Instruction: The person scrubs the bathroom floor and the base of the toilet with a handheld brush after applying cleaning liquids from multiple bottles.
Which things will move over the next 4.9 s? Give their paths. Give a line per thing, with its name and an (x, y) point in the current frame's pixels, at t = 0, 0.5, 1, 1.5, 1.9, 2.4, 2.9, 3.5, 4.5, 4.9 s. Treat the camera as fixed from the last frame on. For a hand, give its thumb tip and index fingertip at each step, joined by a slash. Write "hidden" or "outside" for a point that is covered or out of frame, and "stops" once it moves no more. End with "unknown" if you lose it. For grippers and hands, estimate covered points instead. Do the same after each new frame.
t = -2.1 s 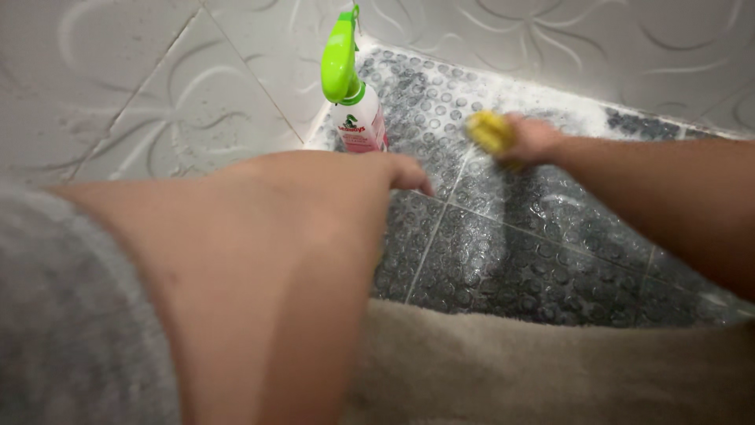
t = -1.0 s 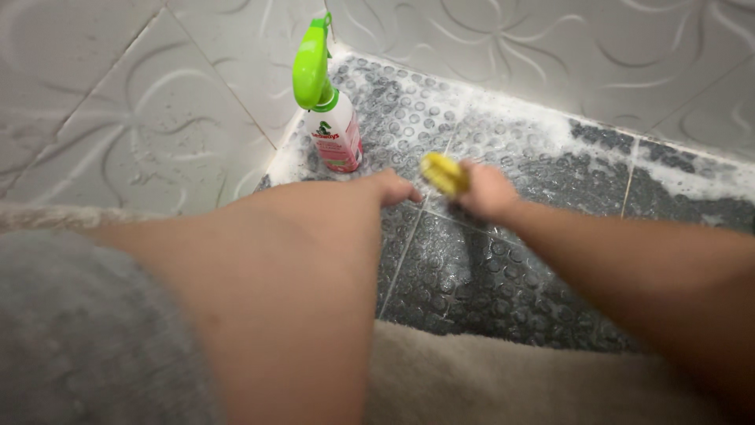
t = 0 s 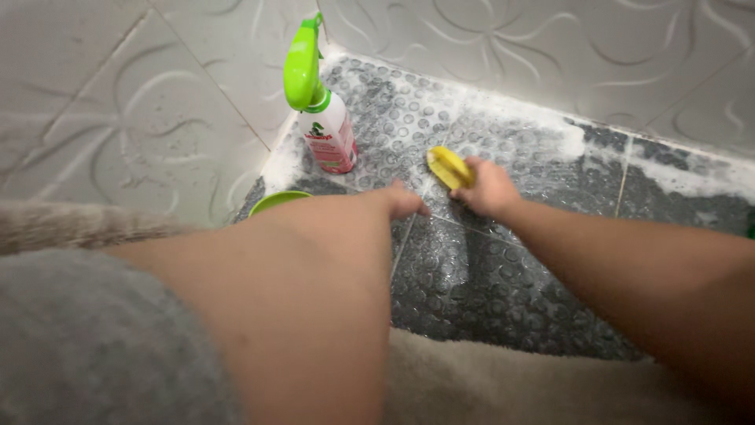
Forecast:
yellow scrub brush: (451, 169) (455, 204) (551, 195) (590, 216) (512, 242) (616, 198) (675, 185) (646, 153) (613, 202) (551, 209)
left hand: (426, 214)/(393, 180) (469, 145)/(449, 139) (517, 153)/(494, 147) (529, 152)/(502, 146) (501, 160)/(476, 157) (489, 168)/(463, 166) (478, 178)/(451, 176) (476, 180)/(447, 177) (473, 168)/(450, 172) (476, 163)/(454, 166)
right hand: (461, 190)/(472, 164) (461, 232)/(469, 197) (556, 208)/(566, 184) (594, 259)/(608, 198) (527, 277)/(523, 228) (603, 221)/(623, 206) (647, 193)/(680, 194) (622, 163)/(658, 157) (592, 220)/(614, 201) (557, 236)/(560, 223)

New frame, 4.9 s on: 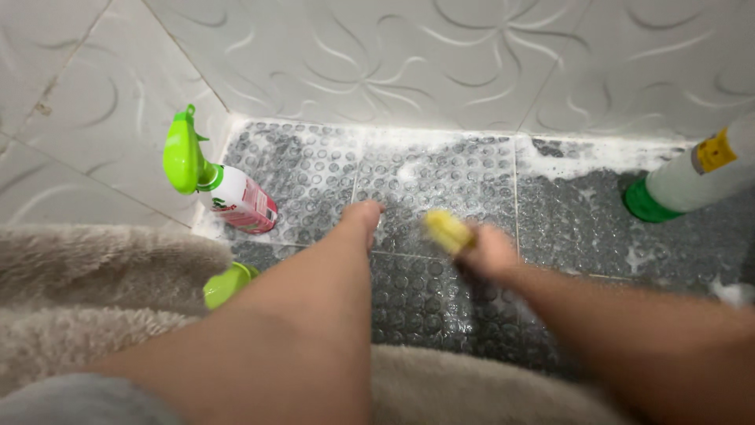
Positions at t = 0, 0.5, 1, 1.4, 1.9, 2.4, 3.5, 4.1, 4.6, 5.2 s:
yellow scrub brush: (449, 233) (444, 214) (419, 224) (424, 216) (433, 207) (414, 181) (446, 100) (415, 99) (436, 69) (436, 27)
left hand: (381, 209)/(367, 214) (390, 193)/(382, 198) (386, 188)/(374, 194) (381, 187)/(368, 193) (380, 184)/(366, 190) (384, 174)/(372, 178) (457, 70)/(446, 94) (406, 73)/(404, 100) (434, 25)/(425, 66) outside/(425, 33)
right hand: (459, 255)/(462, 241) (453, 236)/(453, 214) (428, 247)/(431, 217) (432, 238)/(434, 210) (438, 232)/(439, 209) (409, 198)/(418, 178) (462, 159)/(457, 117) outside outside outside/(736, 48)

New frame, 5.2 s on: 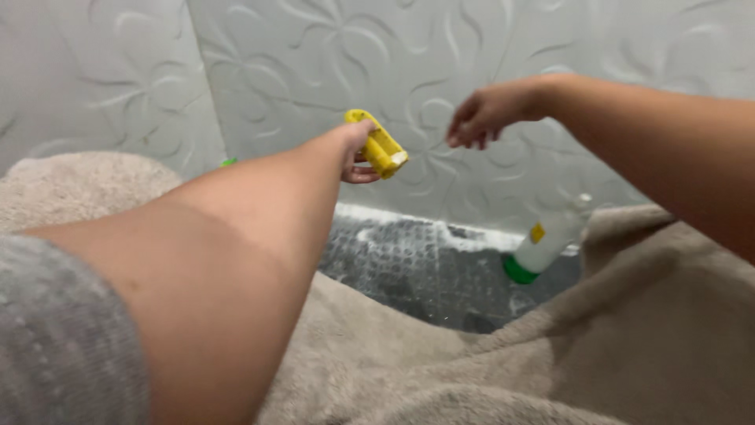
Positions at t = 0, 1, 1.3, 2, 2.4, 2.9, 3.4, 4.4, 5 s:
yellow scrub brush: (377, 143) (363, 287) (416, 263) (370, 277) (442, 251) (411, 248) stops
pink spray bottle with green trigger: (229, 163) (229, 163) (229, 163) (229, 163) (229, 163) (229, 163) (332, 205) (349, 206) (350, 208)
left hand: (376, 128)/(374, 146) (354, 243)/(351, 253) (355, 241)/(350, 250) (357, 241)/(351, 251) (351, 244)/(346, 256) (256, 225)/(221, 250) (340, 207)/(328, 210) (360, 216)/(361, 208) (356, 209)/(348, 204)
right hand: (454, 148)/(452, 145) (373, 303)/(368, 284) (415, 275)/(421, 270) (380, 287)/(387, 278) (434, 256)/(447, 259) (406, 256)/(417, 249) stops

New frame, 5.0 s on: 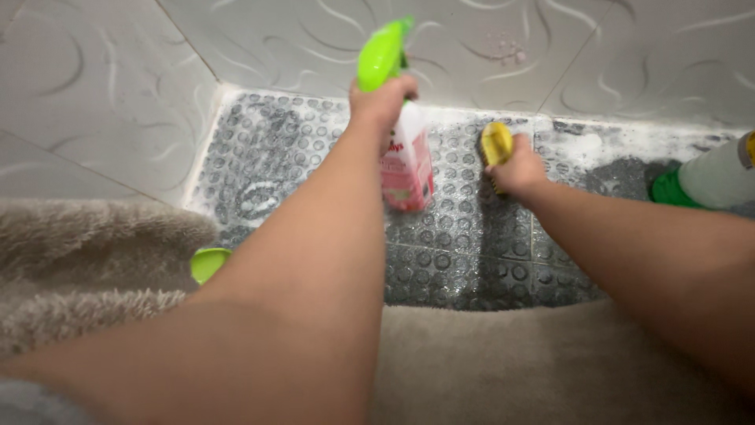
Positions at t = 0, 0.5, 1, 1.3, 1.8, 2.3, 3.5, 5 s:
yellow scrub brush: (497, 150) (502, 86) (501, 131) (496, 83) (498, 78) (513, 79) (494, 114) (434, 106)
pink spray bottle with green trigger: (399, 124) (318, 118) (297, 115) (293, 126) (295, 126) (294, 119) (273, 118) (280, 116)
left hand: (410, 89)/(394, 75) (320, 81)/(271, 61) (309, 75)/(266, 74) (331, 122)/(265, 151) (327, 129)/(265, 145) (315, 115)/(278, 108) (294, 108)/(251, 115) (309, 110)/(277, 93)
right hand: (491, 168)/(514, 145) (523, 81)/(523, 86) (525, 113)/(508, 110) (497, 60)/(502, 62) (490, 52)/(482, 65) (486, 89)/(502, 92) (493, 135)/(498, 113) (437, 126)/(436, 98)

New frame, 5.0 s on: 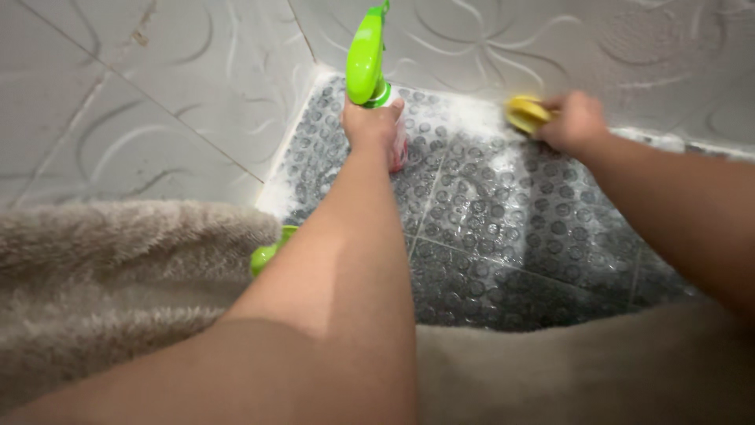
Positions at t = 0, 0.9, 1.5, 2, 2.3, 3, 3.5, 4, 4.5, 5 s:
yellow scrub brush: (530, 116) (432, 218) (465, 223) (526, 207) (694, 229) (697, 215) (719, 212) (754, 210) (714, 184) (721, 195)
pink spray bottle with green trigger: (379, 106) (393, 108) (417, 128) stops
left hand: (403, 103)/(373, 82) (407, 108)/(376, 84) (419, 134)/(359, 157) (453, 138)/(432, 156) (479, 159)/(461, 166) (519, 174)/(502, 150) (519, 177)/(498, 155) (516, 177)/(492, 156) (509, 177)/(489, 156) (502, 172)/(486, 151)
right hand: (530, 137)/(533, 108) (439, 233)/(445, 214) (480, 236)/(486, 214) (531, 230)/(534, 207) (670, 235)/(706, 223) (673, 224)/(704, 220) (701, 219)/(744, 211) (731, 217)/outside (701, 192)/(741, 175) (704, 199)/(742, 190)

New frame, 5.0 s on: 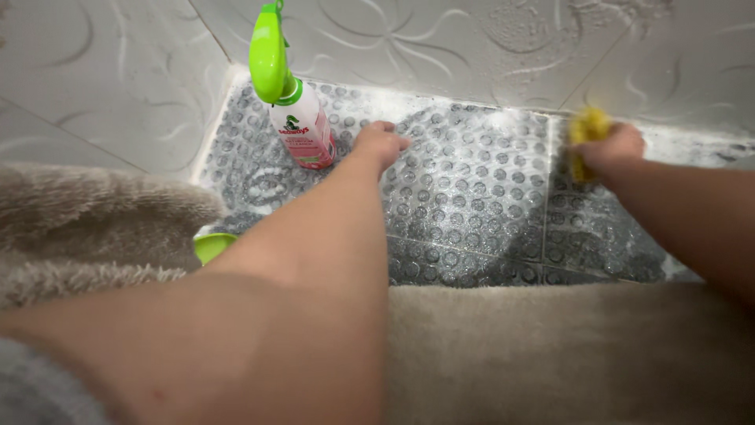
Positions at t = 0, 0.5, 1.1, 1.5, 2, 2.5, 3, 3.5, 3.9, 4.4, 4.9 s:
yellow scrub brush: (586, 142) (397, 205) (404, 209) (527, 179) (584, 163) (441, 122) (453, 117) (418, 178) (585, 162) (595, 199) (489, 166)
left hand: (408, 144)/(394, 126) (416, 124)/(403, 106) (418, 126)/(405, 110) (419, 128)/(407, 112) (407, 129)/(393, 113) (396, 128)/(384, 113) (399, 133)/(389, 116) (413, 132)/(401, 117) (418, 132)/(407, 115) stops
right hand: (573, 147)/(602, 136) (402, 211)/(397, 180) (409, 217)/(409, 197) (523, 204)/(529, 194) (563, 167)/(596, 169) (443, 151)/(448, 139) (450, 144)/(462, 128) (430, 199)/(429, 178) (566, 172)/(590, 169) (571, 205)/(602, 189) (477, 177)/(491, 179)

